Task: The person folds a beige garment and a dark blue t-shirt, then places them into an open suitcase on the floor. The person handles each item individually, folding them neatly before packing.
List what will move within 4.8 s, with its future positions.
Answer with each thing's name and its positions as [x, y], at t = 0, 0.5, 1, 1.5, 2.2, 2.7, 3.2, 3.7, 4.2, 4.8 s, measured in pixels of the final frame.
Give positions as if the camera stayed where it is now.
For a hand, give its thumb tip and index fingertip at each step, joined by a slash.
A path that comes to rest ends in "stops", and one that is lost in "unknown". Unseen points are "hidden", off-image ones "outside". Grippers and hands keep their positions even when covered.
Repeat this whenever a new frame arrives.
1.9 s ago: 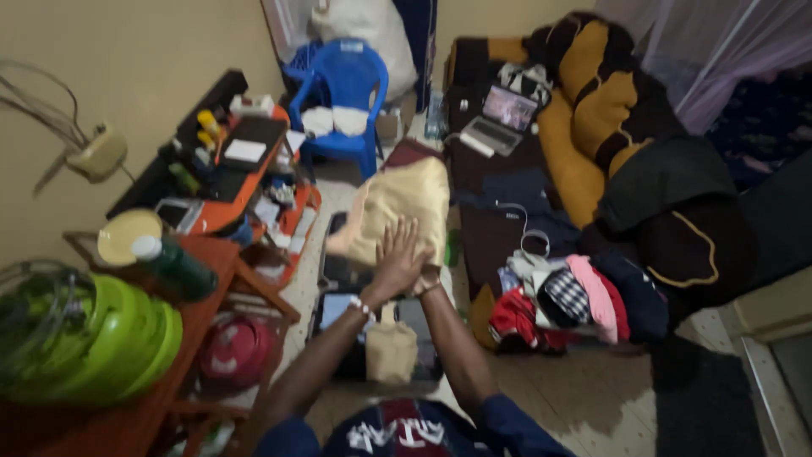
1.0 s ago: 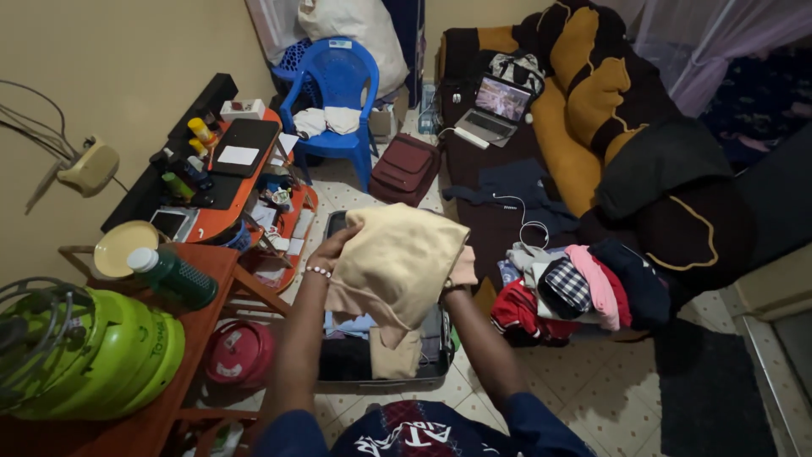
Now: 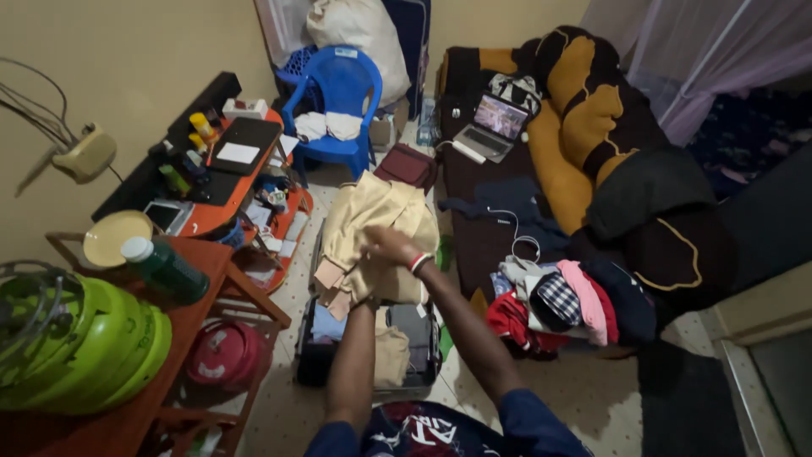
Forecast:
beige garment with pink cuffs: [381, 235] [396, 250] [372, 241] [376, 233] [350, 226] [350, 239] [342, 247] [359, 253] [375, 232] [384, 249]
right hand: [360, 246]/[364, 230] [360, 224]/[362, 197] [382, 267]/[371, 230] [430, 267]/[441, 239] [406, 257]/[392, 256] [406, 262]/[378, 262] [387, 256]/[369, 259] [424, 244]/[392, 241] [438, 235]/[423, 228] [424, 245]/[409, 233]

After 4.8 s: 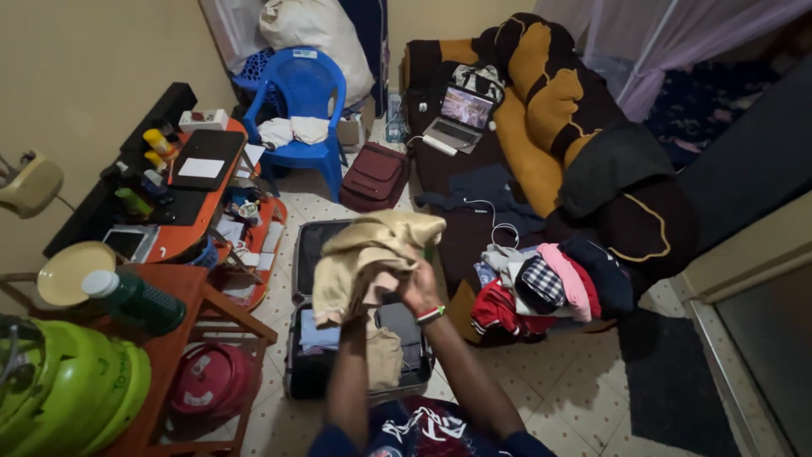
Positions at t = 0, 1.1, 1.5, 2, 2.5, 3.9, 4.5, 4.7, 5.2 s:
beige garment with pink cuffs: [372, 258] [348, 254] [343, 252] [345, 248] [349, 240] [357, 252] [365, 259] [367, 259] [348, 257]
right hand: [412, 249]/[396, 239] [412, 263]/[402, 249] [406, 253]/[410, 239] [328, 246]/[328, 228] [320, 280]/[313, 263] [332, 262]/[334, 249] [340, 239]/[346, 221] [321, 268]/[322, 245] [393, 239]/[394, 225]

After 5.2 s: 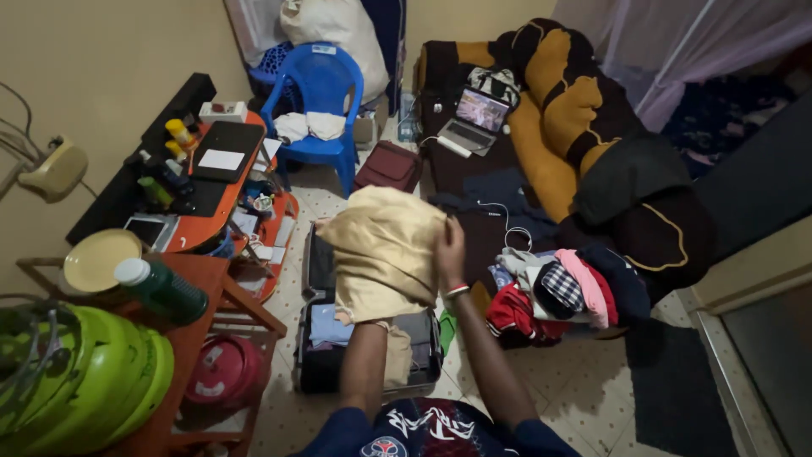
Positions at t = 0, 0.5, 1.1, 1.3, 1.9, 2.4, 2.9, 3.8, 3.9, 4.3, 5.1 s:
beige garment with pink cuffs: [384, 251] [388, 246] [383, 246] [382, 245] [383, 250] [379, 248] [379, 248] [386, 240] [388, 239] [380, 234] [370, 230]
left hand: [396, 233]/[376, 221] [391, 234]/[371, 222] [369, 229]/[364, 219] [364, 229]/[369, 218] [360, 235]/[374, 222] [360, 235]/[376, 222] [359, 236]/[378, 222] [360, 236]/[381, 221] [359, 232]/[381, 218] [364, 225]/[390, 208] [364, 228]/[385, 213]
right hand: [431, 235]/[431, 222] [435, 242]/[430, 229] [439, 233]/[431, 226] [437, 227]/[422, 223] [459, 246]/[424, 241] [446, 246]/[419, 251] [440, 267]/[421, 260] [424, 219]/[405, 215] [422, 217]/[404, 213] [373, 215]/[386, 195] [400, 259]/[403, 245]

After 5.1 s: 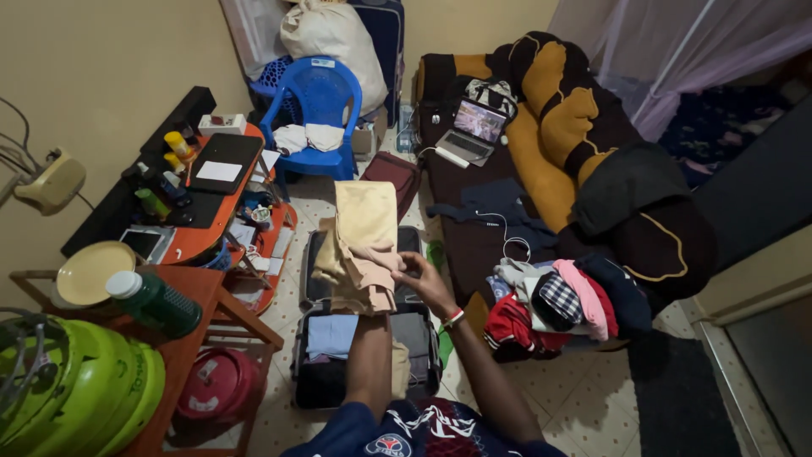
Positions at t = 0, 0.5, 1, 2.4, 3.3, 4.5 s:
beige garment with pink cuffs: [362, 245] [361, 249] [356, 248] [414, 262] [392, 171] [391, 214]
left hand: [356, 243]/[377, 227] [357, 244]/[376, 228] [361, 242]/[376, 227] [422, 250]/[420, 212] [393, 176]/[390, 173] [355, 198]/[376, 200]
right hand: [393, 274]/[396, 260] [394, 273]/[395, 255] [388, 291]/[379, 279] [433, 231]/[422, 231] [386, 182]/[394, 164] [403, 212]/[398, 201]

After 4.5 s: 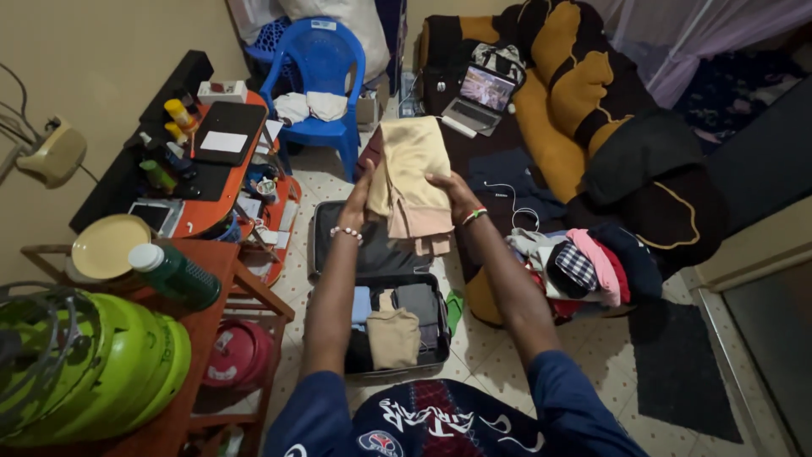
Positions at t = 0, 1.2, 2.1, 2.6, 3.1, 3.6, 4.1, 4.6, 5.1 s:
beige garment with pink cuffs: [411, 180] [400, 148] [415, 160] [419, 167] [428, 160] [441, 154] [427, 149] [428, 152] [415, 158]
left hand: [373, 164]/[393, 166] [383, 162]/[388, 155] [381, 168]/[389, 156] [386, 175]/[395, 163] [389, 180]/[400, 168] [362, 165]/[353, 152] [401, 151]/[384, 120] [378, 166]/[383, 145] [416, 155]/[419, 112]
right hand: [427, 177]/[419, 166] [475, 191]/[439, 184] [452, 178]/[446, 170] [430, 193]/[414, 184] [440, 182]/[430, 175] [451, 175]/[448, 163] [428, 179]/[427, 163] [442, 175]/[447, 152] [439, 169]/[442, 146]

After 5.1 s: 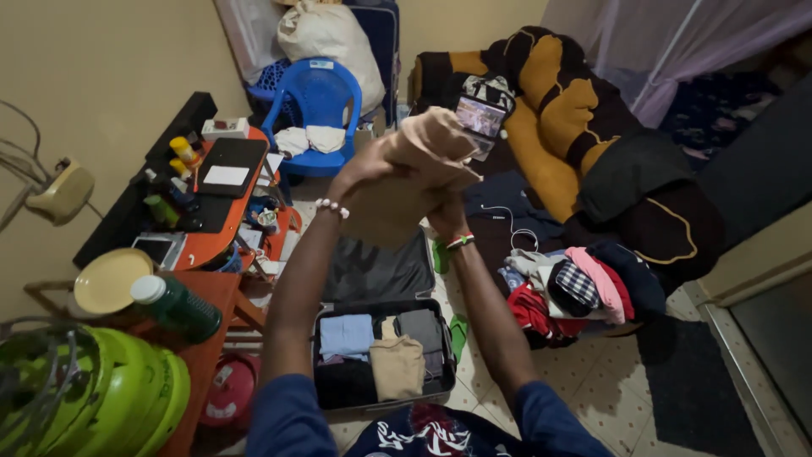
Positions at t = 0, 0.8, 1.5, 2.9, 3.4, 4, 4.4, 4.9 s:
beige garment with pink cuffs: [409, 178] [415, 195] [407, 193] [398, 182] [412, 202] [415, 199] [417, 202] [412, 198]
left hand: [410, 174]/[410, 134] [384, 141]/[382, 139] [374, 160]/[383, 151] [395, 153]/[383, 161] [450, 192]/[435, 160] [401, 157]/[400, 150] [443, 182]/[432, 162] [426, 193]/[418, 165]
right hand: [433, 188]/[433, 166] [439, 182]/[435, 166] [440, 173]/[432, 155] [425, 157]/[438, 137] [436, 179]/[417, 167] [435, 182]/[417, 173] [434, 185]/[419, 172] [402, 184]/[409, 164]

